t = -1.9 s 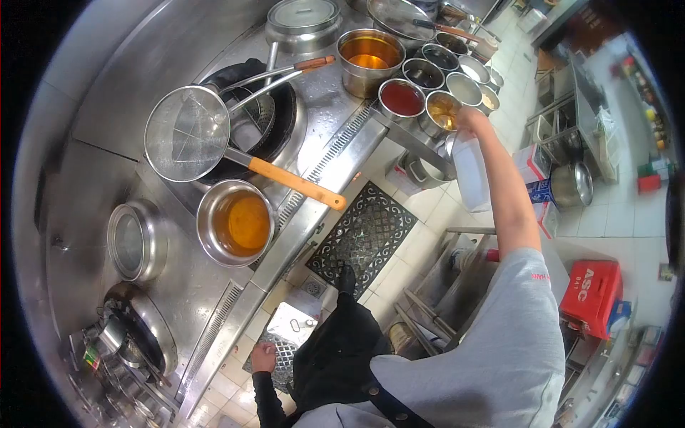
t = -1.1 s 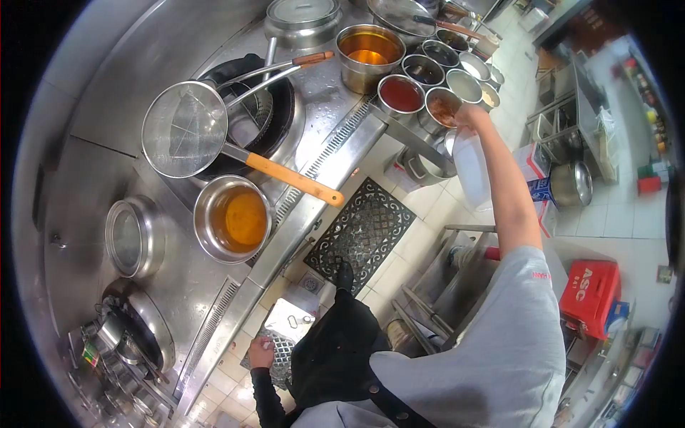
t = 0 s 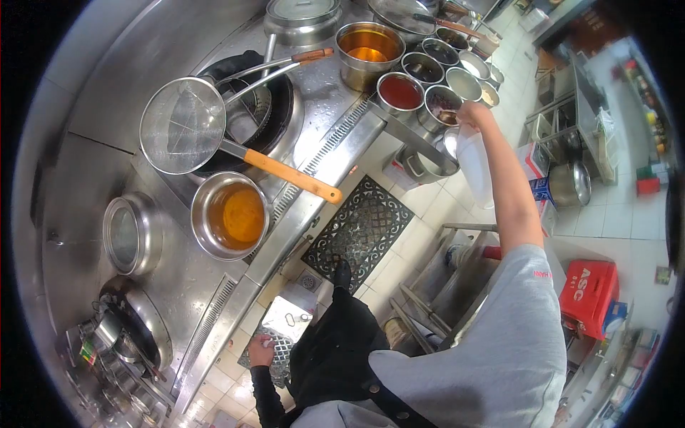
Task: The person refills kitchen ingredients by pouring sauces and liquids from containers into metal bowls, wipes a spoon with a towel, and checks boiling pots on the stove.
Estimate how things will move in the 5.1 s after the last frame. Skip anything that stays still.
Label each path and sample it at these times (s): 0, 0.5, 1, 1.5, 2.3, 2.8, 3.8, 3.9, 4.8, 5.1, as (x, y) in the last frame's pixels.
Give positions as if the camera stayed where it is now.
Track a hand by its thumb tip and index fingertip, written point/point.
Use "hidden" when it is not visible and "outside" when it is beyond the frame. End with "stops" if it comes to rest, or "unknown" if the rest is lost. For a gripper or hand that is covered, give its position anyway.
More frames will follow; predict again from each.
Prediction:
translucent white plastic jug: (474, 165) (475, 165) (474, 163) (471, 155) (291, 350) (301, 409) outside outside (319, 368) (348, 366)
small white jug cap: (268, 342) (268, 342) (265, 344) (262, 345) (240, 402) outside hidden hidden (332, 384) hidden
left hand: (272, 342)/(268, 339) (273, 343)/(269, 339) (272, 345)/(267, 340) (272, 342)/(270, 339) (248, 407)/(243, 401) outside outside outside (281, 387)/(288, 378) (277, 382)/(283, 375)
right hand: (465, 118)/(469, 123) (464, 115)/(468, 121) (462, 112)/(467, 119) (469, 99)/(473, 105) (267, 389)/(275, 392) outside outside outside (324, 382)/(324, 382) (345, 385)/(347, 384)

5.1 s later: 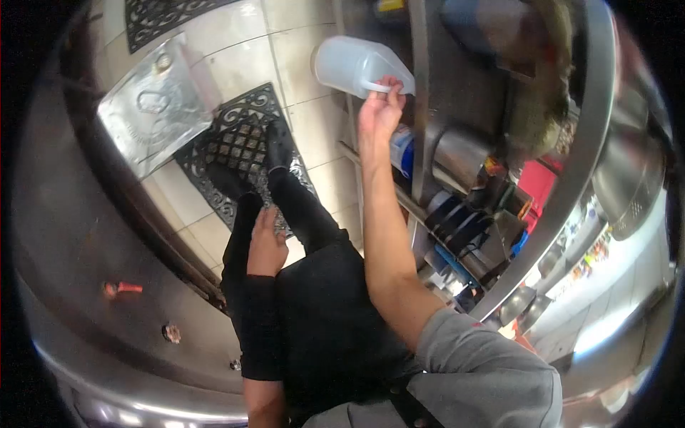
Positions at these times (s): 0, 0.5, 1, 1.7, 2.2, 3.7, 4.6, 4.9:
translucent white plastic jug: (359, 67) (396, 85) (396, 85) (396, 85) hidden hidden hidden hidden
left hand: (282, 232)/(273, 206) (273, 232)/(273, 211) (222, 328)/(228, 335) (239, 382)/(237, 367) (328, 404)/(321, 387) unknown
right hand: (398, 86)/(398, 83) (335, 113)/(342, 104) (247, 170)/(243, 144) (283, 321)/(275, 307) (388, 318)/(387, 319) unknown

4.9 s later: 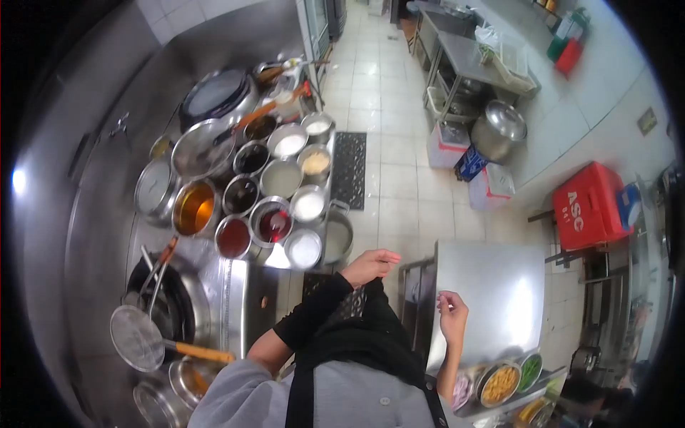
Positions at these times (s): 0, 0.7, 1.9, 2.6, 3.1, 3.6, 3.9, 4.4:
left hand: (390, 266)/(399, 259) (383, 78)/(386, 76) (304, 77)/(301, 81) (355, 139)/(358, 141) (341, 131)/(346, 136) (365, 135)/(367, 138) (355, 131)/(361, 139) (366, 135)/(369, 137)
right hand: (443, 297)/(441, 294) (409, 104)/(406, 106) (248, 61)/(237, 58) (309, 49)/(306, 51) (307, 53)/(300, 52) (292, 44)/(284, 43) (288, 44)/(280, 44) (289, 50)/(283, 51)

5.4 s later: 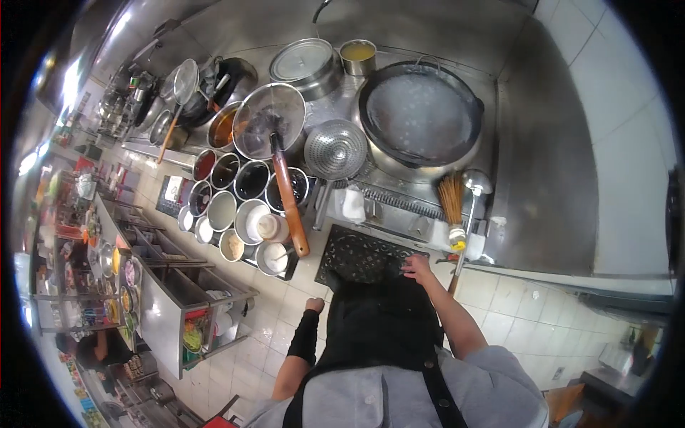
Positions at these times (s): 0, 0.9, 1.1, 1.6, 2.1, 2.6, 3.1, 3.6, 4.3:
white towel: hidden (385, 248) (382, 251) (363, 250) hidden hidden hidden hidden hidden
left hand: (322, 303)/(320, 305) (385, 277)/(375, 272) (384, 272)/(380, 272) (312, 305)/(311, 307) (316, 353)/(316, 353) (277, 361)/(279, 359) (216, 339)/(209, 345) (201, 331)/(198, 332) (189, 349)/(192, 351)
right hand: (406, 258)/(407, 255) (385, 268)/(386, 268) (387, 265)/(386, 265) (377, 276)/(377, 271) (248, 323)/(247, 319) (208, 347)/(207, 343) (191, 326)/(191, 324) (191, 309)/(193, 306) (170, 316)/(171, 313)

